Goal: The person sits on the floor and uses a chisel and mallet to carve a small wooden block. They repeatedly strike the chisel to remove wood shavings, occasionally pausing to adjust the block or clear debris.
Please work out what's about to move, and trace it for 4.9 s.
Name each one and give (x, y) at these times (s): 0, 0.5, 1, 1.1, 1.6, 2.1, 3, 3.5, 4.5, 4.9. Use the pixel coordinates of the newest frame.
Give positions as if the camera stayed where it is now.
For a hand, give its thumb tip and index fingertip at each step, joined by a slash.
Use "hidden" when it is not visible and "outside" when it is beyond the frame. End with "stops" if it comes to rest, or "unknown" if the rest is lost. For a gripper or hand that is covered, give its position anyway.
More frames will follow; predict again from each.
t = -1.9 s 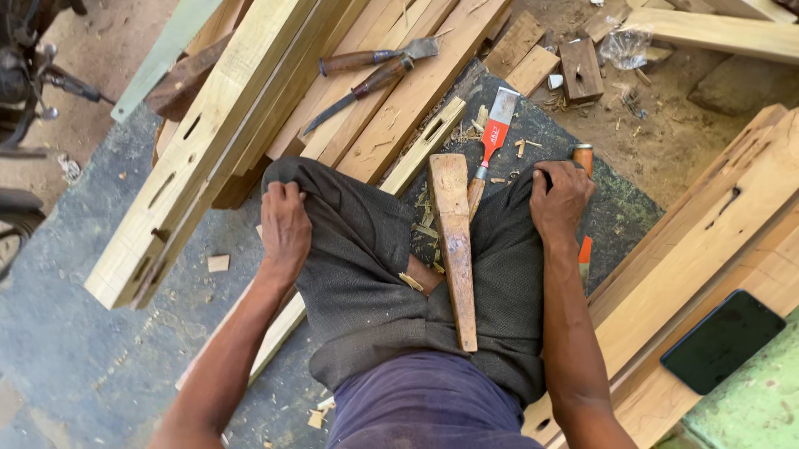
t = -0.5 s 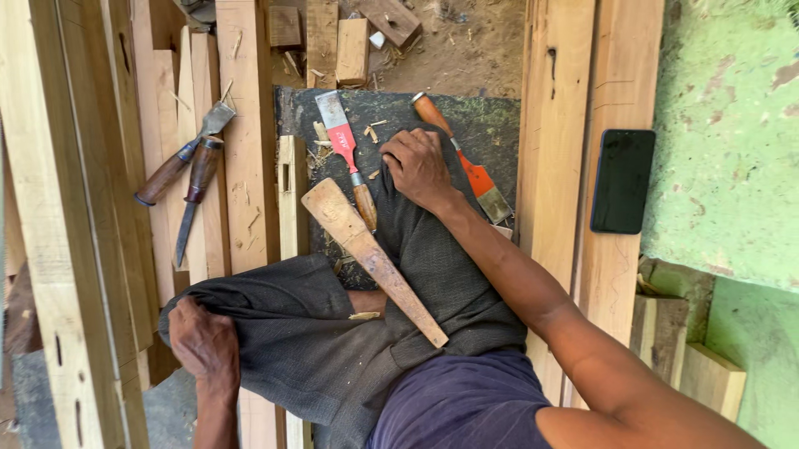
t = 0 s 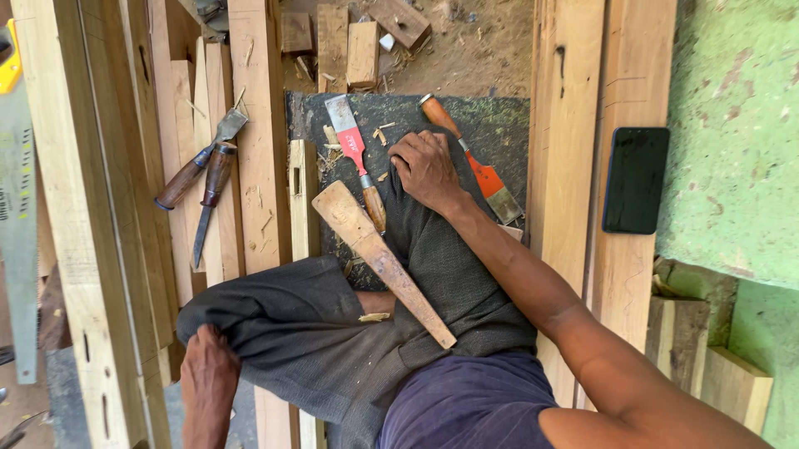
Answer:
left hand: (220, 339)/(214, 343) (214, 352)/(212, 343) (213, 330)/(203, 364) (214, 326)/(204, 368) (189, 332)/(211, 346) (193, 320)/(214, 329) (277, 165)/(276, 167) (297, 208)/(293, 186) (305, 248)/(298, 235) (293, 307)/(287, 318)
right hand: (394, 158)/(394, 155) (396, 161)/(396, 158) (397, 160)/(397, 156) (396, 160)/(396, 157) (399, 163)/(400, 160) (406, 160)/(406, 155) (393, 166)/(392, 166) (388, 167)/(388, 166) (392, 168)/(393, 162) (357, 159)/(356, 151)

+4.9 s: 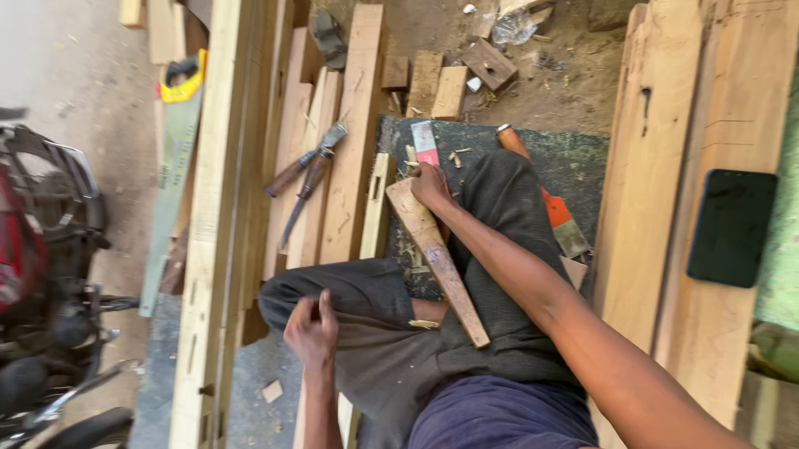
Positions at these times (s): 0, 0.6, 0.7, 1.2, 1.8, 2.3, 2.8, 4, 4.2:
left hand: (331, 291)/(324, 301) (342, 322)/(337, 323) (340, 328)/(333, 335) (320, 321)/(307, 306) (298, 288)/(297, 295) (295, 287)/(295, 294) (296, 291)/(297, 298) (314, 320)/(309, 338) (316, 327)/(307, 311)
right hand: (415, 178)/(415, 172) (416, 178)/(422, 173) (418, 177)/(423, 171) (419, 184)/(423, 178) (379, 132)/(377, 132) (388, 123)/(383, 123) (384, 123)/(382, 125) (399, 159)/(395, 148) (406, 156)/(402, 147)

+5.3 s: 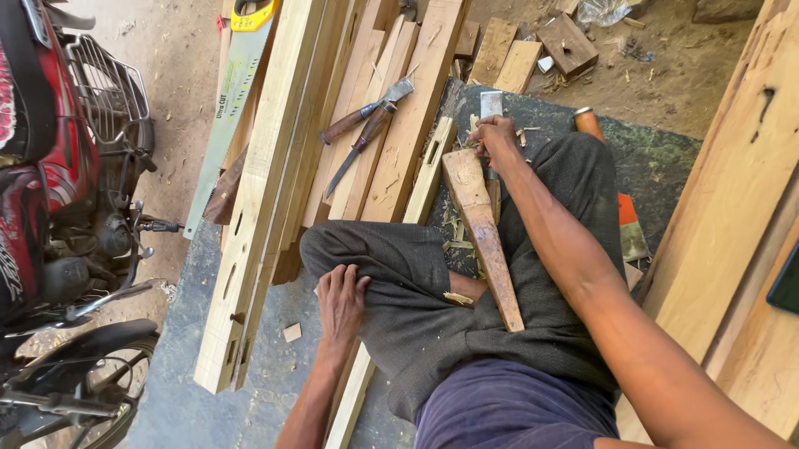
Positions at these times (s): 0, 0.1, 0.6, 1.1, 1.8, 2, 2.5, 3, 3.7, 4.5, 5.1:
left hand: (366, 279)/(354, 265) (356, 278)/(350, 269) (358, 262)/(338, 265) (366, 237)/(358, 247) (340, 261)/(341, 258) (341, 271)/(340, 270) (353, 259)/(355, 247) (336, 280)/(339, 273) (348, 273)/(325, 264) (346, 260)/(342, 256) (319, 293)/(322, 284)
right hand: (482, 128)/(478, 124) (483, 127)/(478, 123) (485, 129)/(481, 122) (487, 130)/(482, 127) (449, 133)/(434, 130) (482, 104)/(456, 112) (492, 92)/(466, 94) (486, 99)/(471, 97) (678, 190)/(701, 172) (772, 274)/outside (549, 169)/(572, 140)

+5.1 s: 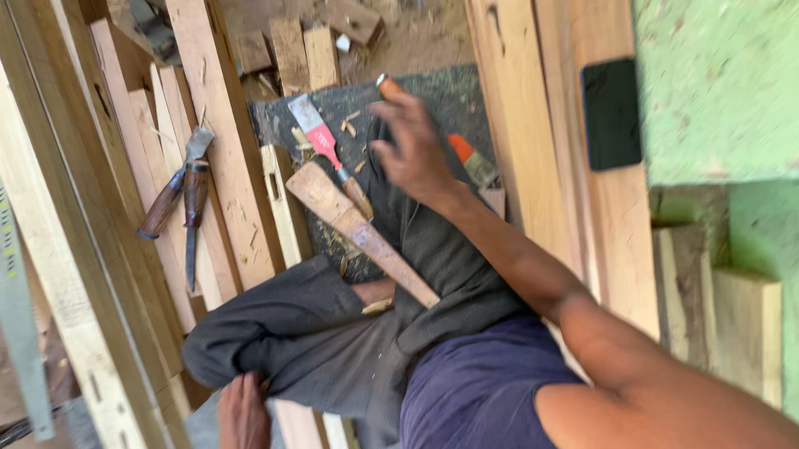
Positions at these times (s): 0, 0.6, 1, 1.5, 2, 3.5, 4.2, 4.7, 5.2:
left hand: (260, 387)/(257, 376) (254, 342)/(251, 335) (267, 381)/(264, 374) (271, 337)/(272, 321) (276, 374)/(274, 350) (276, 371)/(265, 374) (266, 327)/(269, 330) (263, 374)/(262, 380) (239, 197)/(231, 200)
right hand: (381, 147)/(381, 113) (339, 197)/(329, 178) (353, 192)/(343, 174) (356, 190)/(347, 176) (356, 186)/(348, 171) (356, 190)/(346, 175) (353, 196)/(346, 182) (355, 193)/(345, 179) (351, 198)/(342, 186)

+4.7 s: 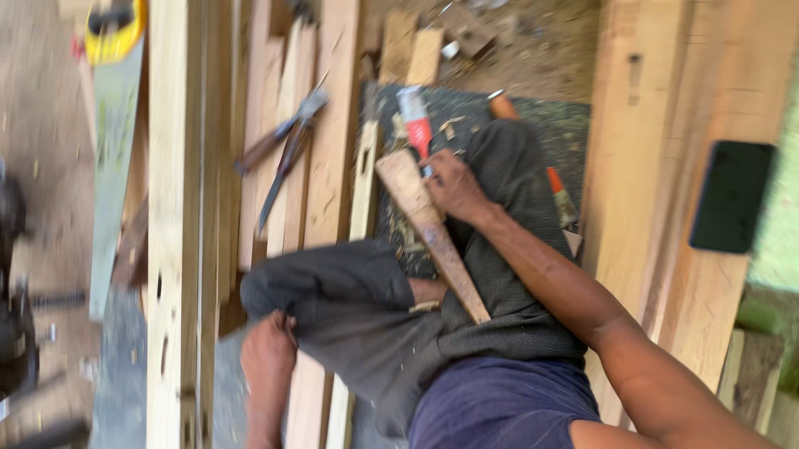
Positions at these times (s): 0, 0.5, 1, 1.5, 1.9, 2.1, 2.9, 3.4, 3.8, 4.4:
left hand: (291, 317)/(287, 323) (325, 149)/(315, 150) (366, 157)/(357, 145) (367, 165)/(356, 151) (364, 165)/(355, 151) (365, 167)/(356, 154) (369, 167)/(360, 154) (371, 150)/(367, 151) (338, 131)/(334, 132) (295, 149)/(281, 145)
right hand: (428, 180)/(424, 165) (423, 184)/(418, 170) (411, 181)/(412, 173) (415, 181)/(415, 169) (417, 181)/(418, 166) (417, 182)/(417, 167) (420, 183)/(421, 168) (427, 179)/(429, 163) (421, 186)/(423, 166) (430, 223)/(427, 189)

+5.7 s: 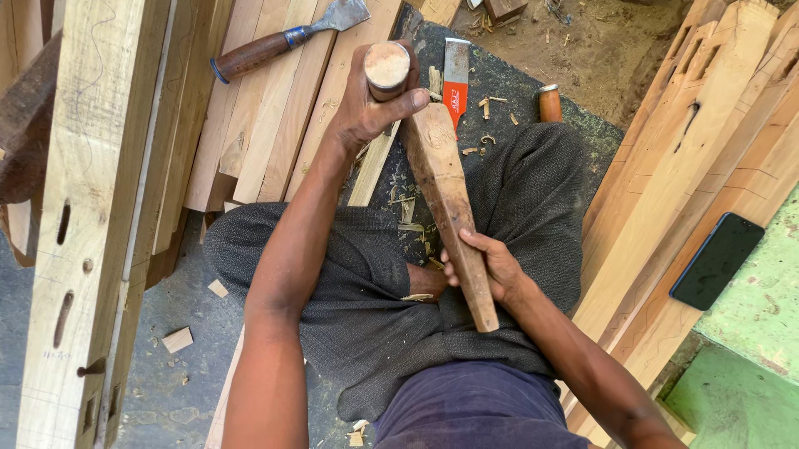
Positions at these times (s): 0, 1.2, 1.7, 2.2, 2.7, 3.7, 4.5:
wooden mallet: (449, 206) (513, 89) outside (634, 108) (483, 101) (778, 186) (456, 131)
narrow chisel with dark brown handle: (385, 90) (413, 83) (436, 86) (401, 62) (406, 75) (416, 98) hidden
left hand: (428, 105)/(414, 87) (454, 98)/(446, 86) (477, 101)/(466, 82) (452, 82)/(444, 60) (458, 109)/(447, 54) (457, 102)/(440, 102) (451, 126)/(441, 62)
right hand: (463, 232)/(445, 232) (549, 213)/(581, 165) (648, 231)/(697, 164) (562, 231)/(603, 182) (517, 217)/(551, 180) (622, 216)/(638, 188) (502, 254)/(531, 209)

